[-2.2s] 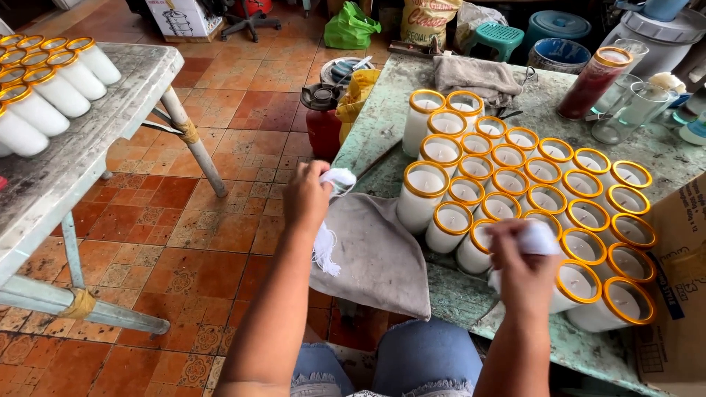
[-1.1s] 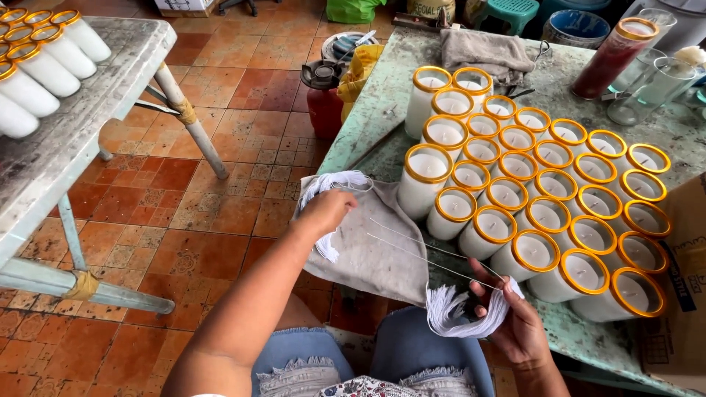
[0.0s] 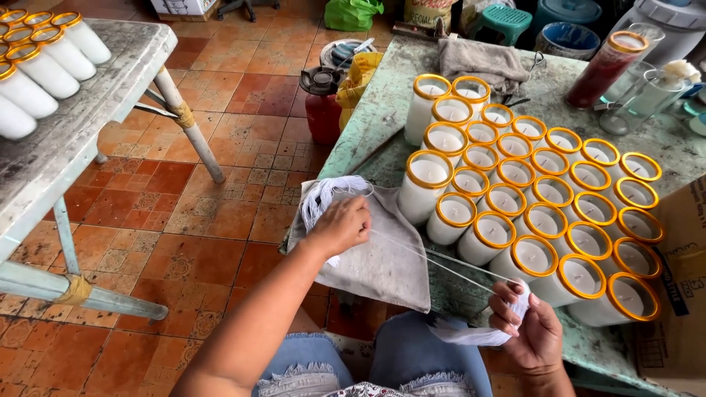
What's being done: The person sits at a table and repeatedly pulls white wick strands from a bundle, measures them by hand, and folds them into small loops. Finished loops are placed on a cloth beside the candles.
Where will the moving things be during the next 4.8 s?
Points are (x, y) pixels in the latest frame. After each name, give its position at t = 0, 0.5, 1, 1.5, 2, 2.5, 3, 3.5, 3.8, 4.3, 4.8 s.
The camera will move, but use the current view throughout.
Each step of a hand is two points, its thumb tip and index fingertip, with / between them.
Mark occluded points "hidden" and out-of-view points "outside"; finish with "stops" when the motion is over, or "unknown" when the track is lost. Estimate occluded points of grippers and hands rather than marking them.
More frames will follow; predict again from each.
small bundle of white wick strands: (318, 198) (318, 198) (318, 198) (318, 198) (318, 198) (318, 198) (318, 198) (330, 206) (344, 208) (354, 223) (323, 206)
thick bundle of looped white wicks: (494, 329) (446, 250) (440, 250) (418, 262) (431, 251) (423, 258) (453, 260) (451, 251) (436, 252) (434, 251) (608, 287)
left hand: (365, 230)/(363, 229) (397, 218)/(408, 214) (404, 234)/(402, 232) (395, 226)/(394, 222) (401, 232)/(399, 230) (410, 236)/(407, 231) (396, 223)/(393, 216) (343, 194)/(344, 186) (357, 204)/(356, 199) (359, 216)/(360, 209) (328, 182)/(326, 171)
right hand: (527, 297)/(521, 294) (421, 249)/(425, 243) (414, 233)/(411, 234) (404, 235)/(401, 235) (409, 232)/(413, 228) (437, 231)/(430, 242) (472, 244)/(471, 231) (433, 238)/(447, 198) (409, 232)/(407, 228) (419, 231)/(418, 235) (643, 259)/(641, 268)

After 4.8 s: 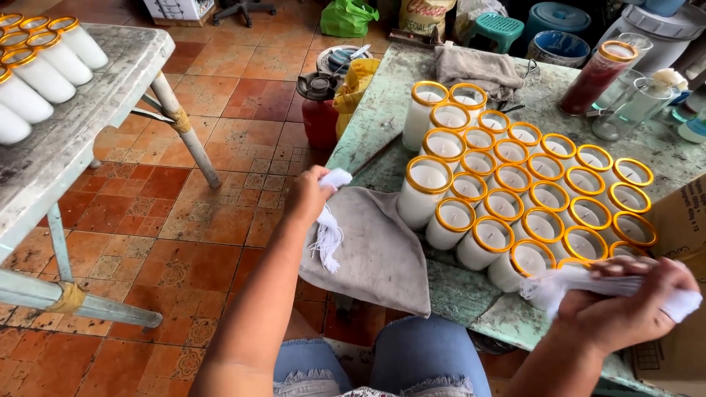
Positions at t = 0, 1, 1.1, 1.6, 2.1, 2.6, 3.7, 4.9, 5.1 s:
thick bundle of looped white wicks: (609, 287) (442, 262) (452, 259) (472, 323) (475, 325) (475, 325) (442, 246) (431, 258) (434, 257)
left hand: (330, 186)/(329, 174) (423, 253)/(431, 231) (426, 254)/(435, 242) (356, 209)/(358, 208) (369, 223)/(375, 216) (376, 224)/(376, 222) (415, 238)/(422, 224) (401, 236)/(402, 232) (406, 245)/(403, 244)
right hand: (642, 258)/(640, 268) (414, 257)/(412, 260) (424, 249)/(419, 255) (490, 291)/(486, 292) (496, 289)/(491, 291) (494, 289)/(489, 292) (417, 241)/(416, 239) stops

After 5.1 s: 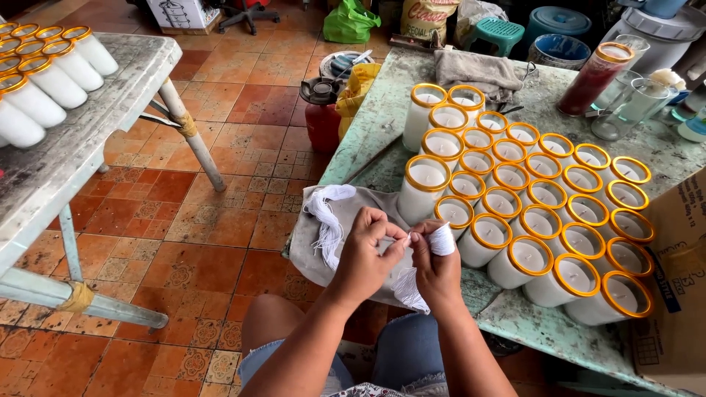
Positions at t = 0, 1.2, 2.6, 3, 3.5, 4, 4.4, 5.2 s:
small bundle of white wick strands: (322, 214) (322, 214) (365, 235) (377, 242) (333, 208) (316, 218) stops
thick bundle of looped white wicks: (432, 251) (434, 249) (419, 240) (432, 242) (508, 247) (456, 271) (457, 307) (457, 305)
left hand: (405, 239)/(402, 239) (422, 254)/(426, 252) (380, 228)/(378, 228) (366, 253)/(379, 233) (327, 215)/(331, 191) (388, 230)/(388, 237) (344, 224)/(349, 223) (344, 242)/(344, 244)
right hand: (415, 232)/(411, 236) (417, 245)/(428, 204) (389, 235)/(389, 236) (418, 231)/(416, 232) (487, 228)/(483, 235) (458, 235)/(451, 238) (479, 272)/(478, 277) (481, 271)/(480, 275)

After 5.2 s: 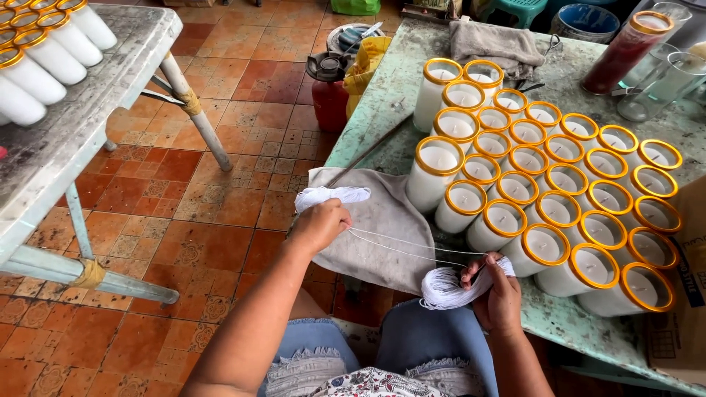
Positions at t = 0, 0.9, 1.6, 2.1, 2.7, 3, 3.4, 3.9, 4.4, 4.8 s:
small bundle of white wick strands: (320, 197) (320, 197) (320, 197) (320, 197) (320, 197) (320, 197) (325, 198) (357, 209) (363, 212) (333, 202)
thick bundle of looped white wicks: (461, 292) (444, 222) (404, 268) (436, 236) (439, 239) (427, 249) (466, 244) (435, 237) (437, 238) (553, 246)
left hand: (347, 225)/(347, 227) (409, 206)/(421, 200) (419, 237)/(417, 230) (403, 214)/(403, 213) (411, 220)/(408, 219) (415, 219)/(415, 216) (359, 199)/(357, 182) (371, 210)/(369, 202) (374, 213)/(373, 205) (339, 191)/(332, 173)
right hand: (488, 258)/(486, 262) (416, 222)/(416, 222) (402, 230)/(395, 229) (412, 217)/(410, 220) (426, 217)/(422, 222) (443, 221)/(435, 234) (489, 210)/(497, 184) (412, 220)/(413, 217) (414, 219)/(416, 220) (537, 212)/(536, 219)

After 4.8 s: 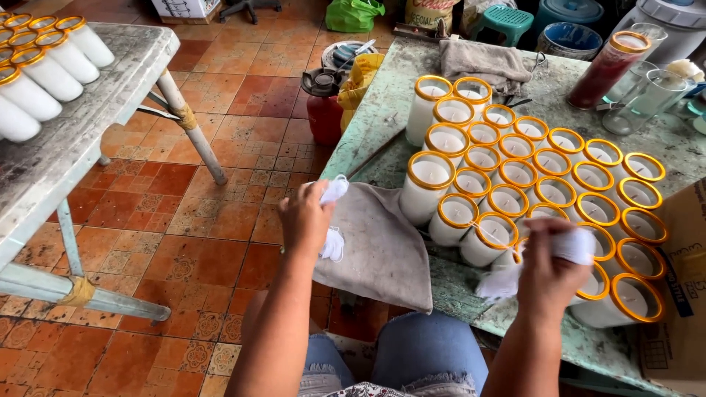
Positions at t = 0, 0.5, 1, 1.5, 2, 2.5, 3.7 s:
thick bundle of looped white wicks: (546, 256) (471, 265) (482, 319) (482, 321) (508, 318) (439, 234) (420, 269)
left hand: (336, 204)/(329, 186) (417, 240)/(418, 245) (348, 226)/(365, 226) (374, 243)/(370, 244) (369, 236)/(366, 236) (416, 226)/(431, 222) (407, 224)/(405, 224)
right hand: (530, 223)/(529, 229) (466, 249)/(469, 249) (512, 290)/(511, 294) (514, 291)/(512, 294) (539, 281)/(537, 283) (419, 238)/(432, 237) (417, 234)/(414, 235)

